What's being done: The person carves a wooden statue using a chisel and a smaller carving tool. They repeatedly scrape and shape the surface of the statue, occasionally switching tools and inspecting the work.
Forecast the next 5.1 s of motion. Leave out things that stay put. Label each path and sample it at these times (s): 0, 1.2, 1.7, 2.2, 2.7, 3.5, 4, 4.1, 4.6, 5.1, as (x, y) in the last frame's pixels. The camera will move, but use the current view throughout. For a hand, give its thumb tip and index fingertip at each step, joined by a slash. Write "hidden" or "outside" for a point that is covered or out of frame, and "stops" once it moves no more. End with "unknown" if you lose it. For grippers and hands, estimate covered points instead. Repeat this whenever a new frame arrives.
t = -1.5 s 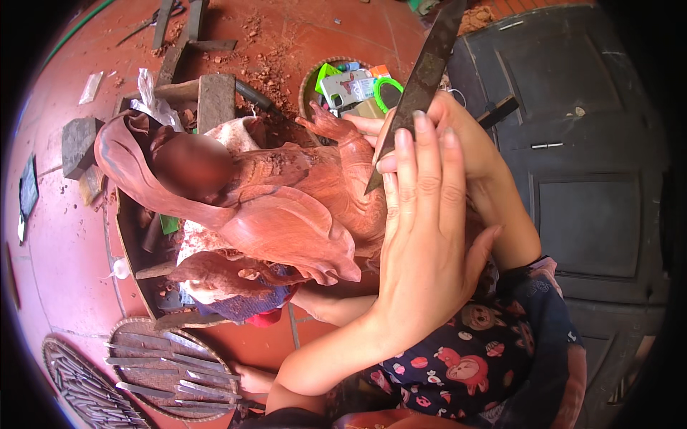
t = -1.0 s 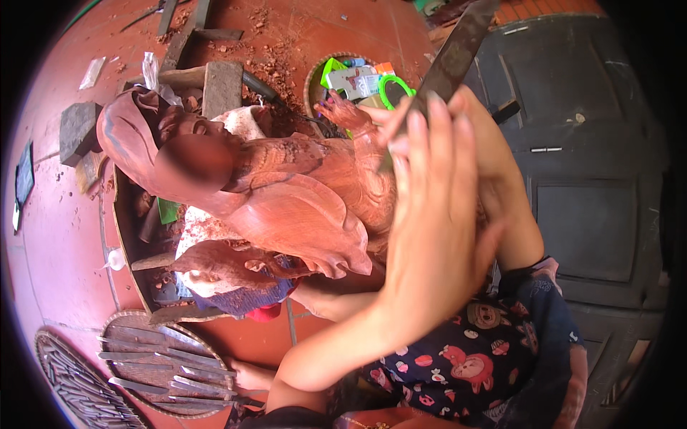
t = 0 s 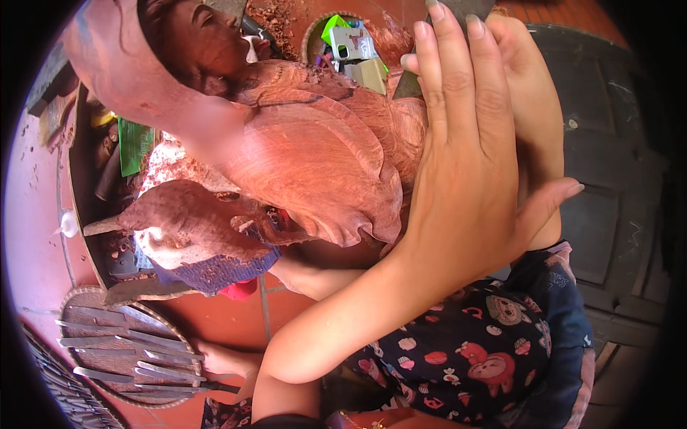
wide pointed steel blade: (440, 27) (454, 45) (479, 108) (466, 104) (459, 89) hidden (102, 414) (91, 406) stops
round woven tray of flat blades: (129, 349) (129, 349) (129, 349) (129, 349) (129, 349) (129, 349) (129, 349) (129, 349) (119, 339) (99, 348)
left hand: (532, 186)/(478, 50) (531, 212)/(491, 75) (507, 255)/(522, 147) (492, 231)/(508, 122) (481, 215)/(498, 106) unknown
right hand: (421, 53)/(460, 56) (422, 82)/(404, 74) (450, 107)/(438, 96) (437, 114)/(422, 105) (432, 99)/(410, 80) (453, 195)/(423, 168) (419, 224)/(386, 186) (430, 226)/(400, 185) (440, 210)/(408, 170) (462, 167)/(429, 130)

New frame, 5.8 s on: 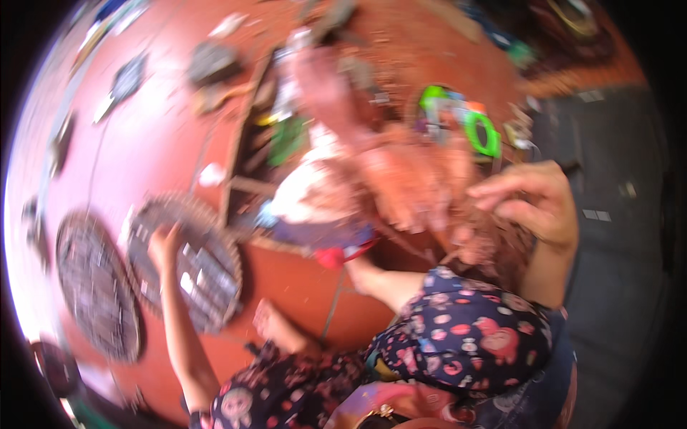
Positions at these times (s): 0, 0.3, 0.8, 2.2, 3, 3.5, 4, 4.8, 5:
long narrow steel chisel: (133, 178) (138, 138) (534, 129) (473, 93) (446, 87) (475, 114) (483, 90) (457, 90) (444, 91)
left hand: (177, 225)/(175, 233) (156, 189)/(154, 197) (527, 298)/(548, 263) (535, 215)/(537, 154) (537, 203)/(514, 132) (535, 263)/(501, 175) (535, 241)/(471, 174) (525, 230)/(466, 170) (527, 231)/(469, 171)
right hand: (496, 209)/(485, 191) (577, 157)/(515, 117) (549, 102)/(505, 121) (468, 163)/(478, 154) (461, 155)/(467, 145) (486, 150)/(484, 139) (471, 157)/(472, 157) (472, 156)/(472, 152) (465, 154)/(467, 149)

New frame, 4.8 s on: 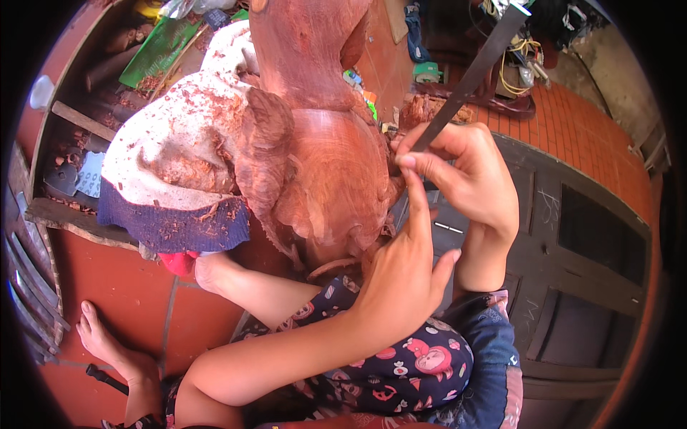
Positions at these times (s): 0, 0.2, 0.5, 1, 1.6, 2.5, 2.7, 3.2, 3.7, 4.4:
long narrow steel chisel: (462, 89) (443, 78) (540, 168) (499, 214) (481, 199) (541, 296) (534, 359) (501, 363) (564, 252) (592, 189)
left hand: (447, 250)/(401, 170) (446, 250)/(397, 170) (443, 263)/(444, 207) (411, 236)/(416, 234) (400, 255)/(410, 225) (592, 282)/(596, 240) (610, 333)/(594, 339) (579, 339)/(543, 322) (579, 297)/(571, 234) unknown
right hand: (409, 155)/(409, 150) (402, 150)/(404, 144) (465, 166)/(455, 163) (460, 240)/(449, 234) (445, 224)/(437, 224) (446, 378)/(414, 366) (424, 398)/(399, 386) (411, 392)/(409, 383) (470, 344)/(466, 334) (488, 316)/(465, 292)

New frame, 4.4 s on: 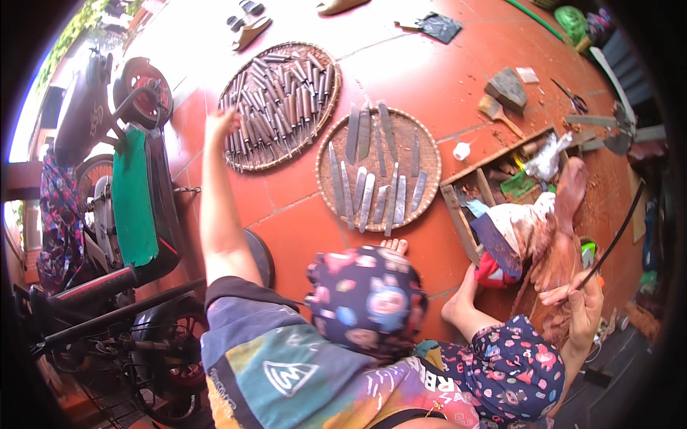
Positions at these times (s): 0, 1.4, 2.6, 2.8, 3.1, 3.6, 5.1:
long narrow steel chisel: (612, 241) (585, 222) (631, 311) (619, 349) (586, 337) (604, 215) (619, 224)
wooden-handled carving tool: hidden hidden (624, 313) (618, 355) (610, 352) (619, 350) (612, 300)
round woven tray of handled chisels: (279, 106) (272, 124) (285, 130) stops
left hand: (234, 106)/(234, 110) (227, 167)/(226, 170) (565, 322)/(576, 315) (587, 349)/(601, 346) (568, 324)/(571, 321) (627, 207)/(623, 208) (623, 233)/(601, 236)
right hand: (574, 287)/(572, 287) (558, 269)/(562, 267) (586, 363)/(602, 333) (595, 375)/(590, 367) (580, 380)/(578, 365) (598, 385)/(624, 317) (618, 303)/(601, 307)

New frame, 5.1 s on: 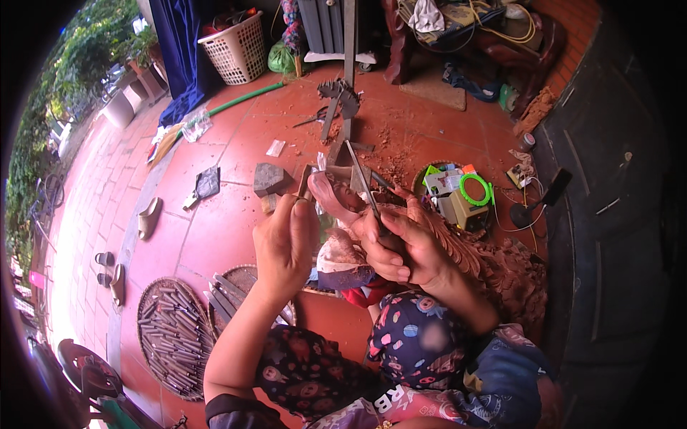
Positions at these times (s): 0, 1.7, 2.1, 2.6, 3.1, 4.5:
long narrow steel chisel: (299, 198) (301, 207) (300, 202) (298, 201) (311, 243) (326, 267)
wooden-handled carving tool: (380, 220) (366, 240) (369, 226) (358, 237) (340, 250) (344, 268)
left hand: (299, 202)/(309, 219) (328, 212)/(328, 222) (324, 204)/(330, 216) (321, 224)/(329, 238) (324, 247)/(331, 254) (326, 263)/(326, 273)
right hand: (393, 210)/(375, 239) (369, 217)/(349, 226) (376, 217)/(346, 237) (361, 224)/(355, 255) (342, 245)/(346, 276) (345, 272)/(355, 276)

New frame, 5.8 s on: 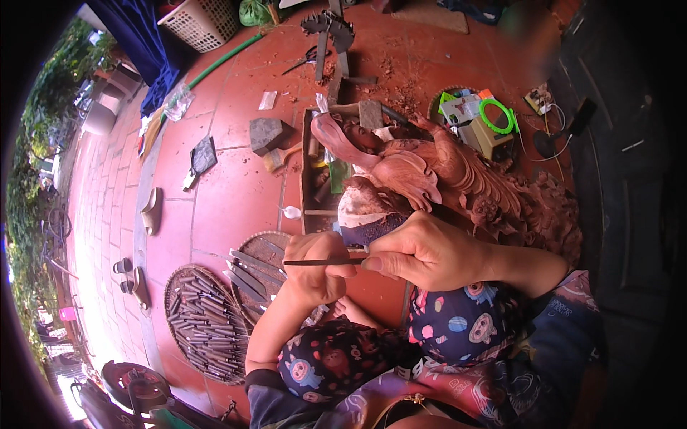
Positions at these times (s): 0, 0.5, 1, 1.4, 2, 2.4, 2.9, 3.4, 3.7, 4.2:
long narrow steel chisel: hidden hidden hidden hidden (315, 262) (309, 264) (312, 254) (308, 252) (289, 235) hidden
wooden-handled carving tool: (365, 262) (366, 275) (365, 279) (367, 281) (389, 211) (397, 210) (410, 212) (405, 212) (383, 238) hidden
left hand: (362, 266)/(334, 259) (357, 282)/(335, 268) (353, 287)/(334, 272) (375, 286)/(339, 273) (398, 273)/(361, 239) (385, 266)/(356, 240) (365, 257)/(366, 233) (362, 265)/(363, 243) (327, 240)/(334, 212) (247, 327)/(248, 329)
right hand: (369, 268)/(387, 270) (367, 278)/(395, 294) (365, 279)/(400, 301) (366, 279)/(404, 300) (383, 215)/(392, 253) (376, 230)/(379, 238) (397, 221)/(392, 231) (400, 212)/(393, 235) (374, 230)/(363, 254) (391, 221)/(387, 235)

